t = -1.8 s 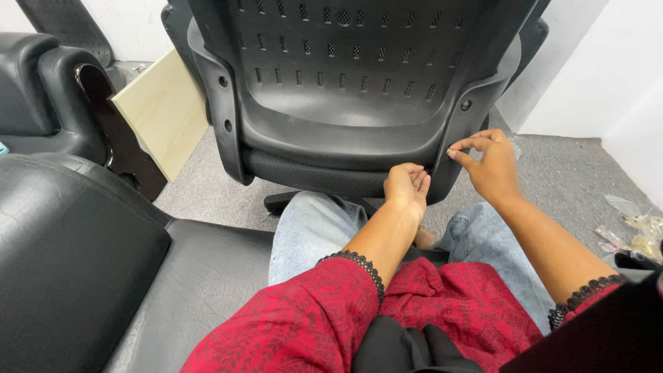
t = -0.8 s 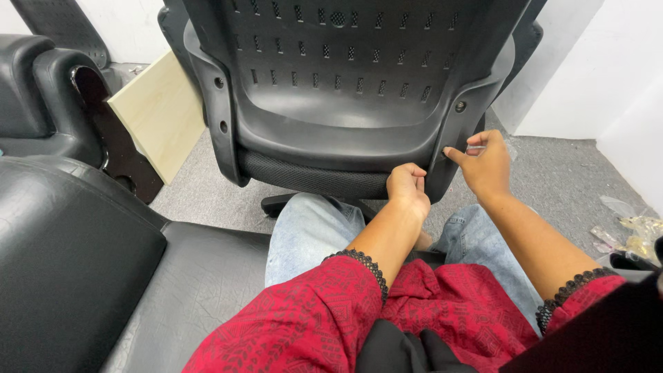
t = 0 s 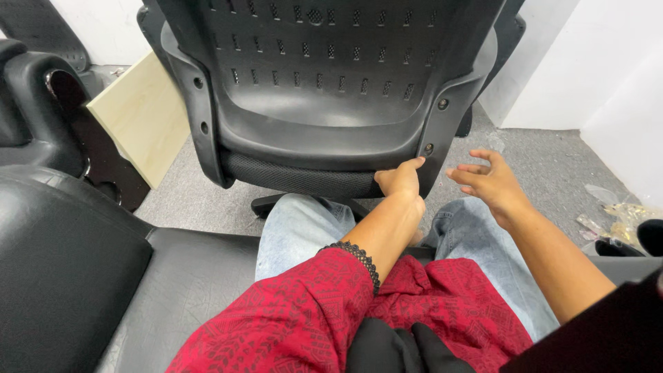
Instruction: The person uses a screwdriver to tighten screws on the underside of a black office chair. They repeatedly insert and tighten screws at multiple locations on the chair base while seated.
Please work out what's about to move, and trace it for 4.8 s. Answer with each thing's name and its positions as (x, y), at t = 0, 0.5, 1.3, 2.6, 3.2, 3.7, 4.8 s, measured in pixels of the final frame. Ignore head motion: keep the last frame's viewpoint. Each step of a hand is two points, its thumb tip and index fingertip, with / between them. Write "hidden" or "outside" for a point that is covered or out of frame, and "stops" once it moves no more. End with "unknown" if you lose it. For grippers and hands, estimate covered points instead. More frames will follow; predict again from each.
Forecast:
black-handled screwdriver: hidden hidden (648, 368) (487, 235) (467, 228) (465, 225) (472, 202)
left hand: (422, 159)/(391, 170) (495, 174)/(437, 167) (653, 340)/(624, 307) (419, 184)/(419, 187) (382, 167)/(380, 163) (391, 168)/(385, 162) (421, 149)/(389, 162)
right hand: (452, 175)/(473, 153) (536, 234)/(559, 222) (620, 368)/outside (487, 212)/(478, 205) (451, 227)/(455, 195) (454, 214)/(453, 192) (457, 208)/(472, 185)

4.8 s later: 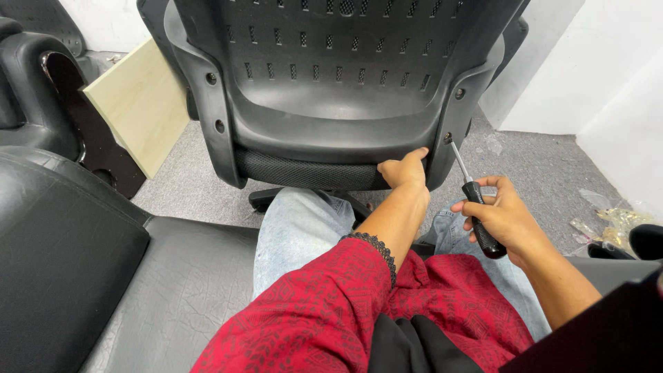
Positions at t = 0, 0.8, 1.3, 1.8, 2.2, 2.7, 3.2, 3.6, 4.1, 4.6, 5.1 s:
black-handled screwdriver: (476, 202) (476, 198) (472, 197) (471, 195) (487, 187) (484, 179) (476, 191) (483, 182) (479, 183) (481, 185) (485, 183)
left hand: (426, 148)/(393, 160) (429, 153)/(394, 158) (422, 152)/(396, 157) (425, 150)/(399, 158) (425, 151)/(399, 157) (423, 153)/(399, 157) (420, 155)/(394, 153) stops
right hand: (461, 207)/(477, 185) (465, 204)/(476, 181) (466, 190)/(466, 178) (473, 179)/(461, 184) (484, 209)/(482, 173) (486, 190)/(491, 176) (470, 203)/(477, 191) (487, 199)/(492, 179) (487, 194)/(486, 181) (481, 215)/(490, 182) (485, 198)/(496, 178)

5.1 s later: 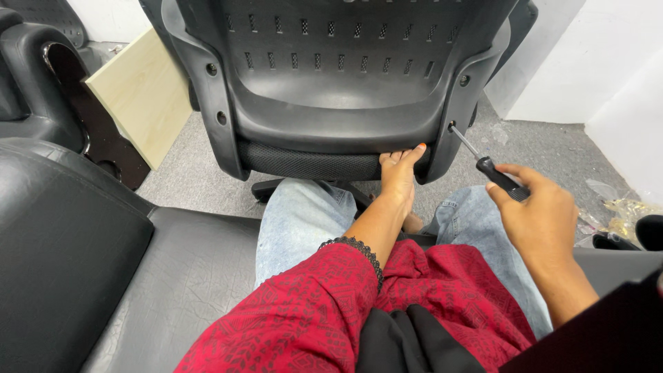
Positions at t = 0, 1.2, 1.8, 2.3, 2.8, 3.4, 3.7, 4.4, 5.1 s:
black-handled screwdriver: (491, 172) (485, 174) (498, 160) (495, 170) (501, 167) (498, 168) (487, 160) (495, 165) (498, 169)
right hand: (491, 187)/(503, 167) (504, 172)/(487, 169) (501, 177)/(515, 160) (517, 164)/(502, 173) (498, 190)/(497, 172) (498, 196)/(500, 160) (497, 192)/(497, 165) (496, 187)/(506, 164) (505, 159)/(498, 168)

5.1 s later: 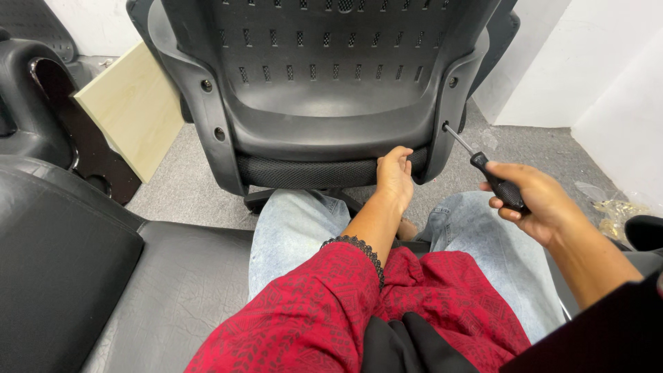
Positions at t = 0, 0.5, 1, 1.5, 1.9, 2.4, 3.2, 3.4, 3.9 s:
black-handled screwdriver: (488, 172) (477, 164) (477, 170) (483, 173) (472, 174) (471, 176) (471, 164) (472, 178) (473, 174)
left hand: (409, 149)/(398, 149) (408, 150)/(395, 153) (407, 154)/(393, 152) (405, 155)/(390, 155) (406, 156)/(391, 154) (398, 152)/(393, 153) stops
right hand: (494, 162)/(488, 171) (489, 172)/(490, 162) (482, 198)/(488, 171) (498, 166)/(487, 168) (466, 190)/(478, 167) (484, 172)/(473, 175) (484, 174)/(482, 164) (488, 177)/(477, 173) (476, 199)/(484, 173)

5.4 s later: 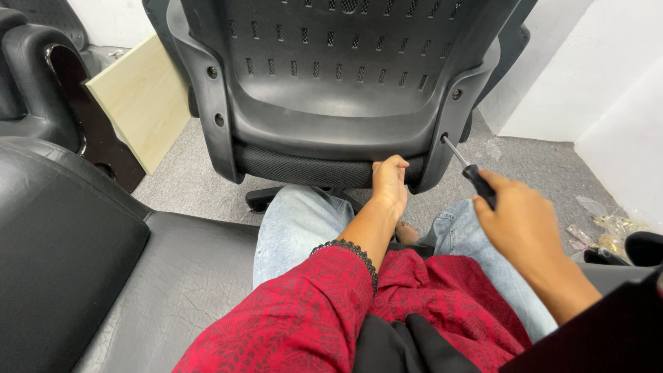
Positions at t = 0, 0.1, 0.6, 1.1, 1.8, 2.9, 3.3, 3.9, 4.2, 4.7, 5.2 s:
black-handled screwdriver: (473, 176) (463, 174) (463, 173) (472, 177) (487, 179) (484, 180) (479, 180) (471, 177) (477, 186) (479, 185) (468, 181)
right hand: (475, 197)/(483, 170) (465, 198)/(473, 174) (460, 188)/(472, 169) (480, 175)/(471, 171) (491, 193)/(499, 171) (498, 175)/(483, 184) (472, 201)/(485, 174) (471, 188)/(475, 172) (488, 183)/(477, 177) (474, 217)/(479, 176) (472, 196)/(477, 177)

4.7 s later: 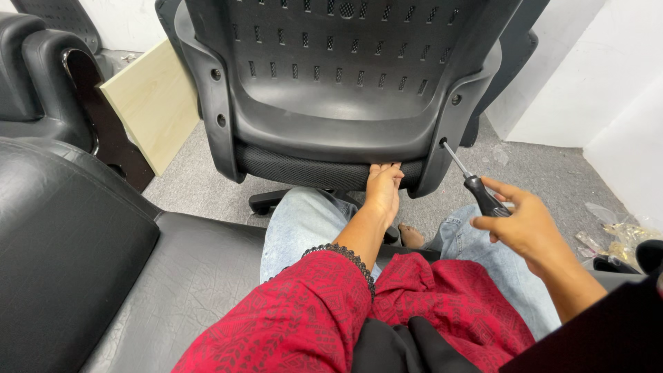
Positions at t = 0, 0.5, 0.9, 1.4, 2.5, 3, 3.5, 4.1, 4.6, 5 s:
black-handled screwdriver: (479, 190) (468, 185) (479, 194) (473, 185) (467, 181) (488, 189) (472, 190) (464, 192) (469, 189) (473, 189)
right hand: (474, 222)/(479, 181) (471, 200)/(477, 182) (496, 192)/(479, 189) (474, 200)/(486, 184) (465, 194)/(475, 171) (506, 184)/(486, 191) (469, 221)/(479, 183) (470, 191)/(462, 183) (482, 185)/(465, 189) (488, 187)/(470, 190)

